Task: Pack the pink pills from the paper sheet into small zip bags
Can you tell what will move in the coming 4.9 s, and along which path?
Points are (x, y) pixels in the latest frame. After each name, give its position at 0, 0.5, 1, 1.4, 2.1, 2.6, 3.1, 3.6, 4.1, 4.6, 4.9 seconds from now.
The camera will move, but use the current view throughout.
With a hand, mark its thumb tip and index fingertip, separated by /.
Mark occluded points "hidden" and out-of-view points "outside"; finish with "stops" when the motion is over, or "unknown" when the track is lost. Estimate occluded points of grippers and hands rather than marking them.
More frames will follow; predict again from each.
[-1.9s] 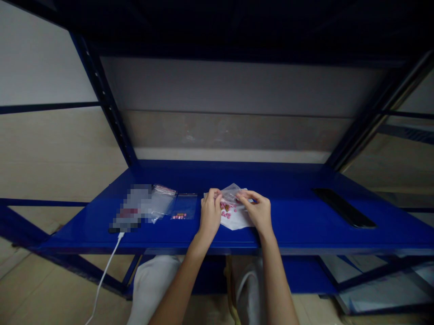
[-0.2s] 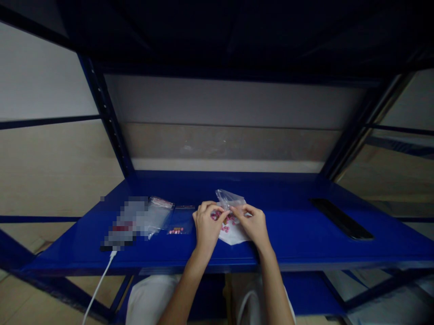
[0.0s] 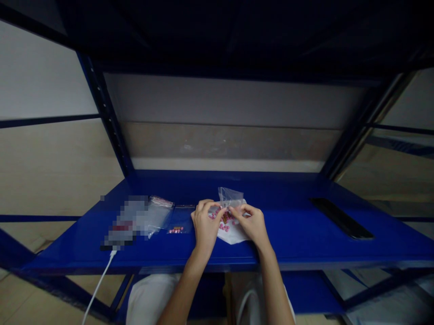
small clear zip bag: (231, 199) (229, 199) (230, 196) (236, 197) (236, 201) (230, 212) (228, 209) (227, 216) stops
left hand: (224, 209)/(220, 207) (223, 208)/(223, 209) (228, 214)/(228, 216) (223, 211)/(221, 208) (226, 212)/(225, 196) (233, 217)/(233, 210) (223, 207)/(225, 205) (222, 206)/(225, 209) (221, 208)/(225, 214) (221, 206)/(225, 211) (216, 206)/(222, 210)
right hand: (232, 208)/(234, 216) (232, 208)/(233, 215) (238, 204)/(237, 205) (246, 202)/(244, 202) (246, 201)/(246, 194) (234, 212)/(230, 201) (233, 208)/(229, 201) (229, 208)/(228, 206) (229, 209)/(227, 210) (230, 209)/(229, 214) (230, 210)/(230, 217)

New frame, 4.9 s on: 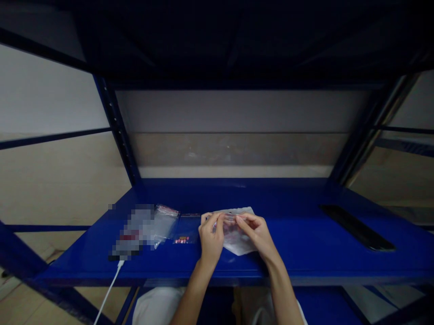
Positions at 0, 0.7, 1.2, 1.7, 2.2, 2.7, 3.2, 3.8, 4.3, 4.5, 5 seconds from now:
small clear zip bag: (231, 226) (227, 232) (209, 238) (168, 228) (142, 225) (159, 227) (163, 225) stops
small clear zip bag with pink pills: (186, 229) (186, 229) (186, 229) (186, 229) (186, 229) (186, 229) (186, 229) (192, 234) (197, 221) (194, 217) (217, 253)
left hand: (221, 215)/(228, 219) (225, 216)/(229, 220) (220, 219)/(226, 223) (191, 218)/(191, 210) (152, 221)/(153, 209) (170, 230)/(173, 220) (175, 227)/(177, 218) (178, 225)/(177, 216) (187, 209)/(200, 221) (197, 214)/(201, 212) (219, 231)/(219, 240)
right hand: (236, 219)/(236, 227) (235, 222)/(233, 224) (229, 223)/(231, 225) (199, 225)/(210, 221) (192, 225)/(192, 224) (184, 244)/(180, 233) (188, 249)/(182, 239) (191, 243)/(182, 241) (204, 231)/(197, 227) (201, 237)/(197, 231) (227, 231)/(224, 231)

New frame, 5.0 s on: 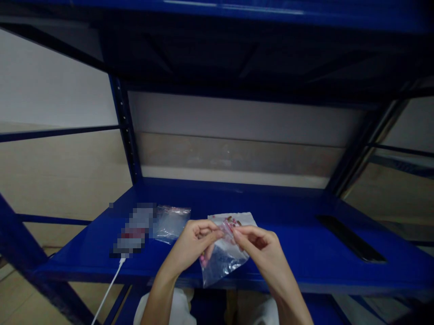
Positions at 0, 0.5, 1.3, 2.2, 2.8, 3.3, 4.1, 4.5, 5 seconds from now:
small clear zip bag with pink pills: (221, 254) (232, 233) (233, 234) (228, 232) (228, 235) (227, 235) (225, 232) (228, 232) (225, 232)
left hand: (224, 232)/(223, 241) (221, 221)/(216, 222) (236, 228)/(241, 237) (230, 223)/(230, 232) (231, 225)/(234, 237) (225, 222)/(236, 230) (224, 223)/(230, 228) (228, 225)/(233, 228) (224, 220)/(230, 229)
right hand: (233, 233)/(229, 233) (244, 235)/(243, 223) (241, 240)/(245, 234) (231, 230)/(226, 225) (231, 234)/(228, 235) (227, 235)/(226, 238) (225, 228)/(222, 229) stops

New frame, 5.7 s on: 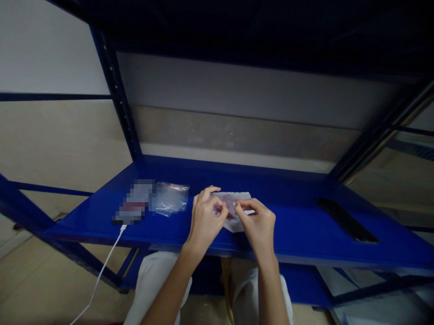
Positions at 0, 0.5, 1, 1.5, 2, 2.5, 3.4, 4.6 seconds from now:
small clear zip bag with pink pills: (231, 209) (231, 209) (234, 211) (231, 205) (232, 209) (233, 210) (233, 211) (229, 199)
left hand: (225, 204)/(225, 209) (226, 206)/(227, 210) (224, 207)/(224, 211) (229, 202)/(227, 193) (223, 196)/(223, 193) (222, 197)/(224, 192) (232, 211)/(227, 216) (218, 193)/(215, 194)
right hand: (237, 203)/(235, 205) (234, 206)/(235, 193) (241, 207)/(235, 198) (243, 199)/(238, 189) (232, 203)/(231, 195) (236, 211)/(238, 195) (240, 208)/(238, 194) (245, 198)/(246, 191)

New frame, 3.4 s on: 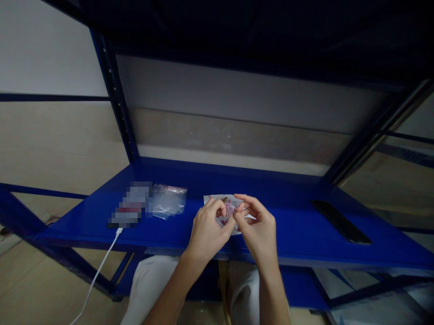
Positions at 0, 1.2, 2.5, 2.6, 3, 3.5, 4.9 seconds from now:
small clear zip bag with pink pills: (231, 213) (227, 201) (235, 198) (235, 196) (233, 195) (232, 199) (244, 197)
left hand: (229, 214)/(224, 219) (215, 195)/(212, 197) (224, 210)/(230, 205) (223, 210)/(230, 202) (224, 207)/(229, 201) (222, 205)/(228, 202) (221, 206)/(229, 203)
right hand: (237, 211)/(235, 197) (242, 201)/(243, 194) (249, 203)/(249, 200) (249, 202)/(250, 198) (248, 202)/(249, 198) (243, 202)/(242, 201) (245, 201)/(249, 196)

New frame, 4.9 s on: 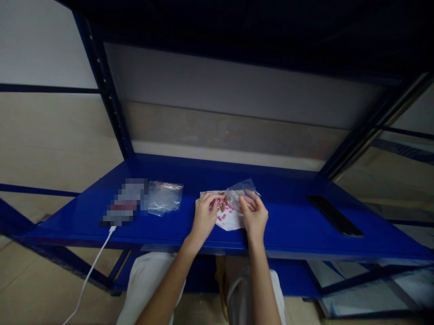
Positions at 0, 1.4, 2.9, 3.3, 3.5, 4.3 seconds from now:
small clear zip bag with pink pills: (240, 193) (225, 212) (216, 215) (214, 212) (213, 214) (214, 203)
left hand: (217, 202)/(225, 199) (219, 197)/(222, 197) (216, 198)/(217, 204) (211, 196)/(216, 206) (212, 197)/(215, 205) (206, 195)/(209, 187)
right hand: (242, 197)/(246, 192) (229, 198)/(227, 199) (221, 199)/(219, 206) (221, 198)/(219, 204) (220, 199)/(220, 207) (222, 193)/(220, 195)

